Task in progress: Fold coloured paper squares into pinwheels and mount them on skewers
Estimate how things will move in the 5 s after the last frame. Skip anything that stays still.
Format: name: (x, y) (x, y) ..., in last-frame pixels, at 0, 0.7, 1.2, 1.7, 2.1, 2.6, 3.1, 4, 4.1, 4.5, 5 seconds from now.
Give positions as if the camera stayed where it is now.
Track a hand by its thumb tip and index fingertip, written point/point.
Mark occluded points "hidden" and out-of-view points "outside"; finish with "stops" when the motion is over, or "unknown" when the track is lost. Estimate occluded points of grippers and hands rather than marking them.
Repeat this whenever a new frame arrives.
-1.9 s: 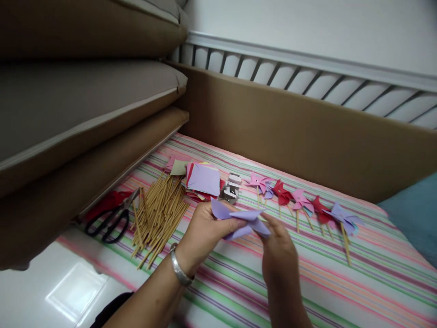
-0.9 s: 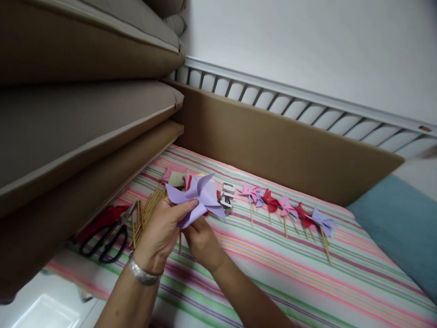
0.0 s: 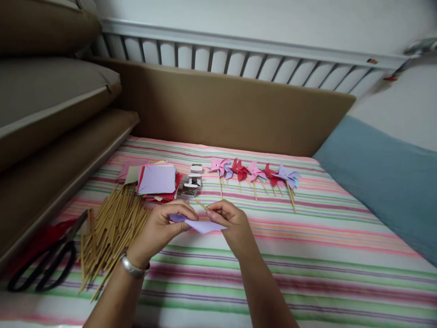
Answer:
wooden skewer: (213, 214) (202, 215) (202, 214) (200, 215) (200, 214) (199, 215) stops
left hand: (197, 222)/(198, 223) (194, 220)/(196, 219) (189, 218)/(195, 217) (184, 217)/(191, 217) (186, 217)/(189, 216) (185, 216)/(188, 214) (186, 215)/(188, 214) (186, 215)/(189, 215) (186, 216)/(189, 215) (186, 215)/(186, 215) (183, 215)/(184, 216)
right hand: (207, 211)/(206, 211) (201, 213)/(198, 214) (200, 214)/(198, 215) (200, 212)/(195, 214) (201, 214)/(193, 211) stops

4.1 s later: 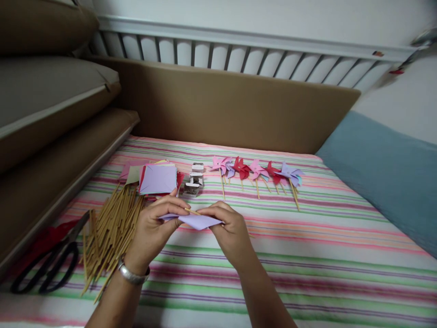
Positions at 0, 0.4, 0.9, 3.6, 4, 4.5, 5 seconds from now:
lilac paper pinwheel: (194, 220) (194, 220) (193, 221) (224, 163) (236, 165) (229, 170) (229, 170)
wooden skewer: (200, 215) (199, 214) (199, 215) (226, 189) (237, 187) (228, 193) (228, 193)
right hand: (209, 220)/(194, 212) (209, 220)/(195, 212) (208, 219)/(195, 211) (229, 205)/(224, 207) (235, 198)/(233, 197) (198, 199)/(194, 195) (149, 193)/(152, 180)

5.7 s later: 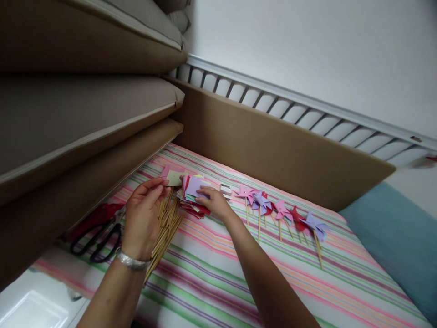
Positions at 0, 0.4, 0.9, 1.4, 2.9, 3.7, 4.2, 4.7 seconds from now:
lilac paper square with slits: (198, 188) (198, 188) (198, 188) (198, 188) (198, 188) (199, 188) (201, 188) (217, 210)
left hand: (165, 185)/(162, 182) (167, 186)/(163, 183) (168, 186)/(164, 183) (168, 186)/(164, 183) (168, 187)/(165, 183) (170, 187)/(165, 184) (197, 201)/(198, 199) (213, 208)/(216, 203)

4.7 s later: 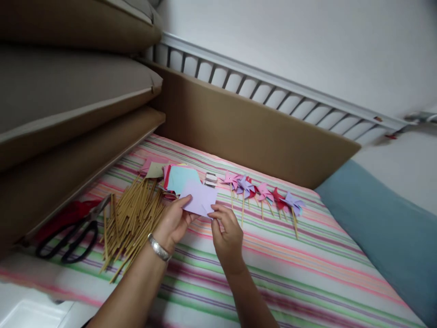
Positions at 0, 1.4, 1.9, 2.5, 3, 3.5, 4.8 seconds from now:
lilac paper square with slits: (199, 198) (218, 209) (224, 210) (222, 219) (229, 221) (220, 216) (223, 216)
left hand: (193, 196)/(196, 190) (213, 207)/(211, 204) (225, 214)/(222, 209) (221, 220)/(215, 208) (225, 222)/(220, 221) (217, 214)/(213, 213) (221, 218)/(220, 219)
right hand: (216, 218)/(208, 215) (217, 221)/(214, 220) (220, 219)/(219, 221) (225, 220)/(227, 205) (226, 220)/(228, 209) (225, 217)/(226, 206) (219, 221)/(219, 222)

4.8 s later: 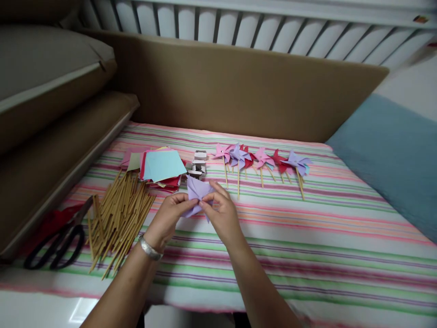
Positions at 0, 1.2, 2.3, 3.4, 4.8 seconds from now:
lilac paper square with slits: (199, 198) (208, 203) (196, 195) (182, 194) (181, 198)
left hand: (200, 200)/(201, 200) (204, 202)/(204, 198) (196, 195)/(194, 195) (184, 194)/(184, 188) (182, 195)/(182, 188)
right hand: (201, 202)/(201, 203) (209, 200)/(215, 179) (201, 200)/(199, 202) (202, 203)/(197, 200) (204, 206)/(196, 206)

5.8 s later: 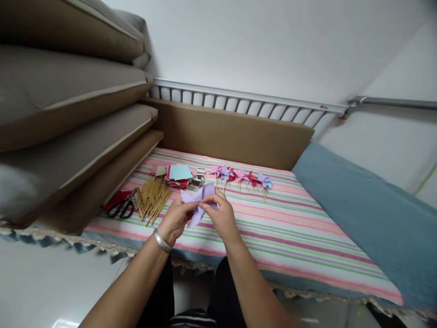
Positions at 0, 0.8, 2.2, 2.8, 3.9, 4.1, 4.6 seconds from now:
lilac paper square with slits: (199, 202) (211, 216) (209, 242) (195, 239) (196, 242) (198, 245) (201, 245)
left hand: (202, 202)/(202, 198) (212, 216)/(213, 211) (196, 240)/(189, 225) (197, 238)/(196, 235) (200, 242)/(196, 241) (203, 245)/(197, 247) (206, 248)/(202, 247)
right hand: (201, 203)/(202, 203) (213, 215)/(223, 191) (211, 237)/(212, 213) (213, 239)/(212, 218) (219, 258)/(208, 257) (213, 255)/(207, 256) (207, 244)/(205, 245)

